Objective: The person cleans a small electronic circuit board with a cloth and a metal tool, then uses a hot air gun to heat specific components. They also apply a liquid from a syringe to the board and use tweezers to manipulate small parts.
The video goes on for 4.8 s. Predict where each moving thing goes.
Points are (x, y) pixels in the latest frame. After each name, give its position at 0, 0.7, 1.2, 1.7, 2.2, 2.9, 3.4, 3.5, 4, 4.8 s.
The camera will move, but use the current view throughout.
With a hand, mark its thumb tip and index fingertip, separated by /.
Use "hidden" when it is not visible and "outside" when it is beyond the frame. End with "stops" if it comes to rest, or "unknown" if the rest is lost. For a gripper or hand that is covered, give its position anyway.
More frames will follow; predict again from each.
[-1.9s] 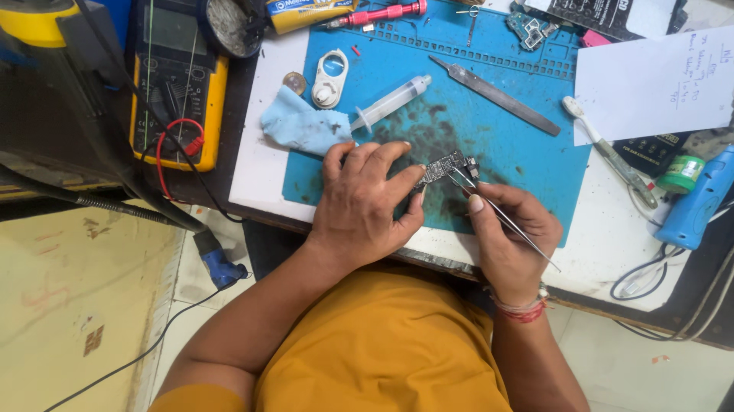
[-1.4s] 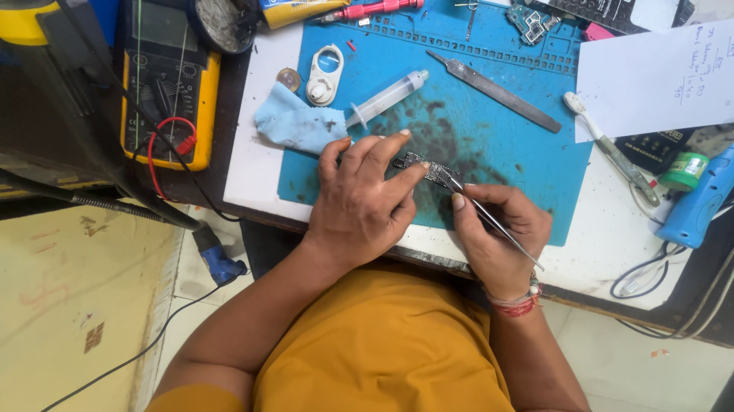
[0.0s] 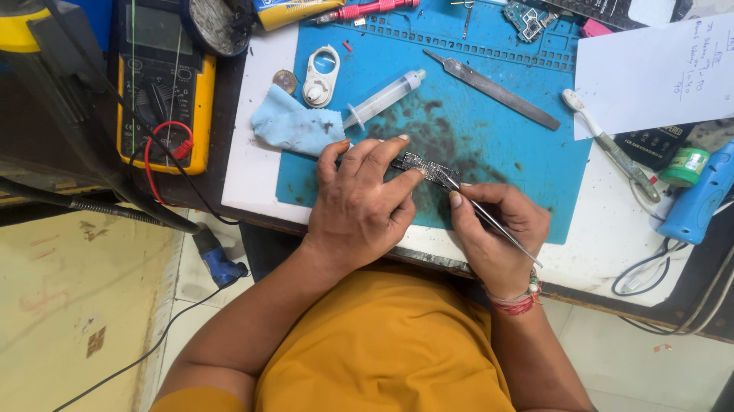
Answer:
small black circuit board: (428, 169) (440, 174) (444, 187) (444, 187) (436, 157) (440, 143) stops
metal tweezers: (490, 217) (510, 215) (715, 249) (680, 179) (532, 220) (505, 231) stops
left hand: (406, 195)/(416, 173) (414, 203)/(420, 184) (570, 352)/(570, 278) (521, 360)/(536, 278) (454, 208)/(452, 170) (441, 202)/(440, 177) stops
right hand: (458, 194)/(465, 188) (493, 192)/(497, 185) outside/(712, 232) (725, 235)/(684, 191) (505, 206)/(517, 186) (479, 207)/(489, 199) (475, 206)/(485, 198) stops

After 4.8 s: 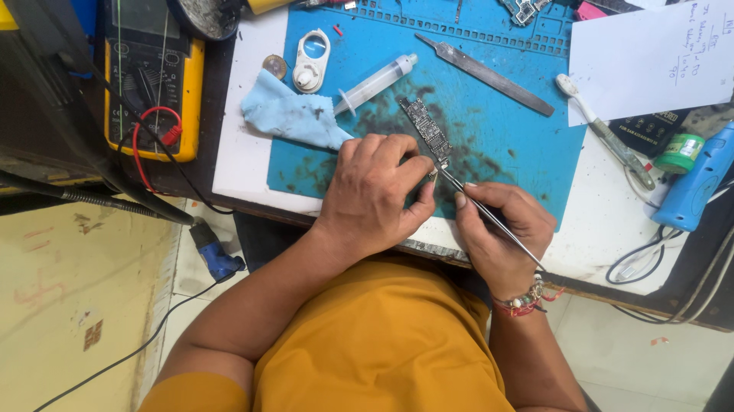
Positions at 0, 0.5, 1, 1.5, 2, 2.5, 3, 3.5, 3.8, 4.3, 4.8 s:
small black circuit board: (427, 130) (428, 130) (448, 135) (453, 140) stops
metal tweezers: (491, 217) (491, 218) (510, 215) (510, 215) (521, 222) (463, 266) (408, 324) (564, 252) (543, 221) (510, 215) (503, 219)
black and yellow hot air gun: (25, 69) (25, 69) (25, 69) (25, 69) outside (479, 228) (438, 254) (305, 214) (317, 159) (407, 74) (408, 80)
left hand: (429, 189)/(428, 165) (430, 189)/(428, 165) (413, 181)/(423, 158) (125, 156)/(86, 138) (64, 138)/(42, 124) (400, 320)/(392, 281) (386, 352)/(359, 227) (355, 195)/(331, 204) (397, 148)/(366, 165) (477, 34)/(457, 66) (479, 48)/(439, 82)
right hand: (463, 196)/(471, 187) (465, 196)/(472, 188) (483, 191)/(495, 183) (482, 193)/(494, 183) (498, 200)/(505, 182) (421, 246)/(440, 246) (376, 287)/(398, 270) (565, 244)/(576, 215) (513, 204)/(523, 181) (483, 201)/(492, 187) (471, 201)/(482, 190)

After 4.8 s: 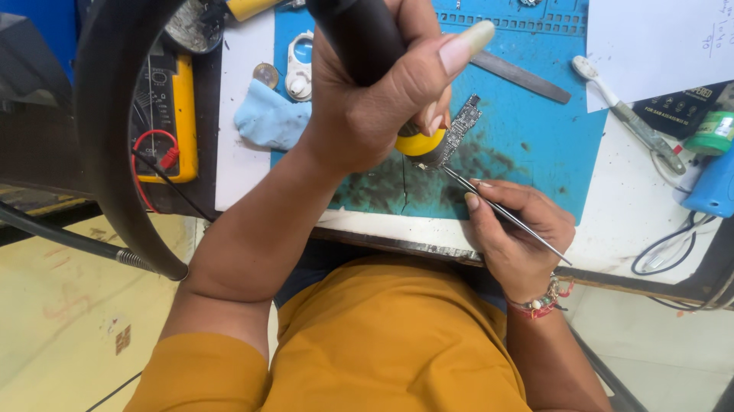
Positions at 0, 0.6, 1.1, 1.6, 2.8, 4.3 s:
left hand: (461, 49)/(423, 88) (466, 56)/(437, 88) stops

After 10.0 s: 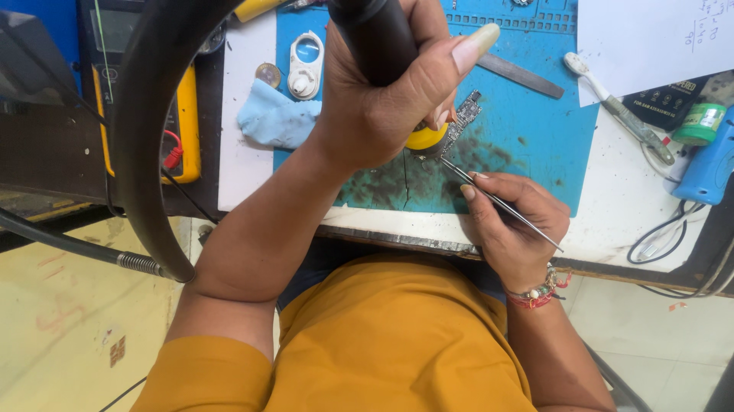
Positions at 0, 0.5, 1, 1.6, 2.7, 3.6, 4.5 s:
metal tweezers: (502, 204) (501, 203) (500, 202) (498, 203) (524, 197) (508, 204) (507, 204)
black and yellow hot air gun: (400, 85) (401, 82) (401, 82) (398, 80) (346, 75) outside outside
left hand: (469, 51)/(433, 77) (467, 50)/(435, 74) (467, 47)/(436, 71) (466, 44)/(427, 70) (354, 19)/(354, 70) outside/(9, 101) outside
right hand: (470, 186)/(480, 177) (470, 187)/(480, 176) (469, 186)/(480, 175) (468, 186)/(479, 175) (497, 178)/(511, 168) (480, 187)/(494, 176) (478, 189)/(492, 179)

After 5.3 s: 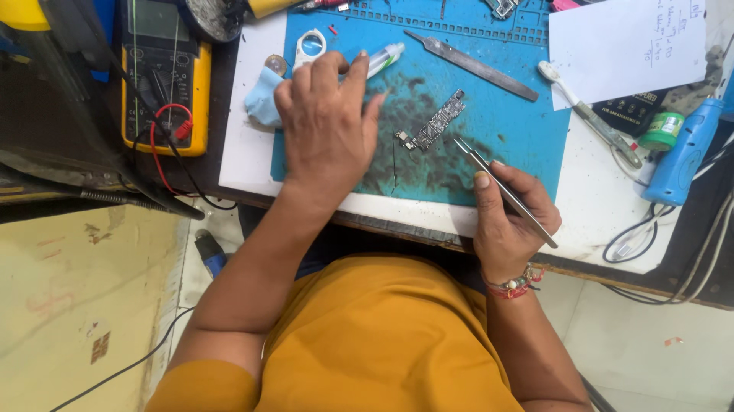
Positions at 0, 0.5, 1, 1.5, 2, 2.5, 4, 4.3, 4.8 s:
metal tweezers: (506, 192) (516, 184) (470, 129) (527, 156) (484, 166) (478, 169) (508, 171) (507, 171) (487, 170)
clear plastic syringe: (373, 65) (349, 65) (357, 110) (396, 115) (394, 119) (394, 119) (382, 73) (354, 59) (354, 59)
left hand: (382, 100)/(363, 59) (367, 92)/(356, 69) (380, 118)/(371, 94) (406, 125)/(398, 104) (409, 126)/(397, 111) (407, 125)/(399, 111) (376, 97)/(369, 64) (385, 112)/(377, 86) (418, 146)/(411, 118)
right hand: (483, 177)/(495, 168) (494, 164)/(500, 151) (453, 137)/(449, 111) (511, 149)/(516, 123) (453, 158)/(464, 140) (446, 159)/(458, 140) (486, 168)/(496, 144) (482, 161)/(489, 143) (463, 159)/(472, 144)

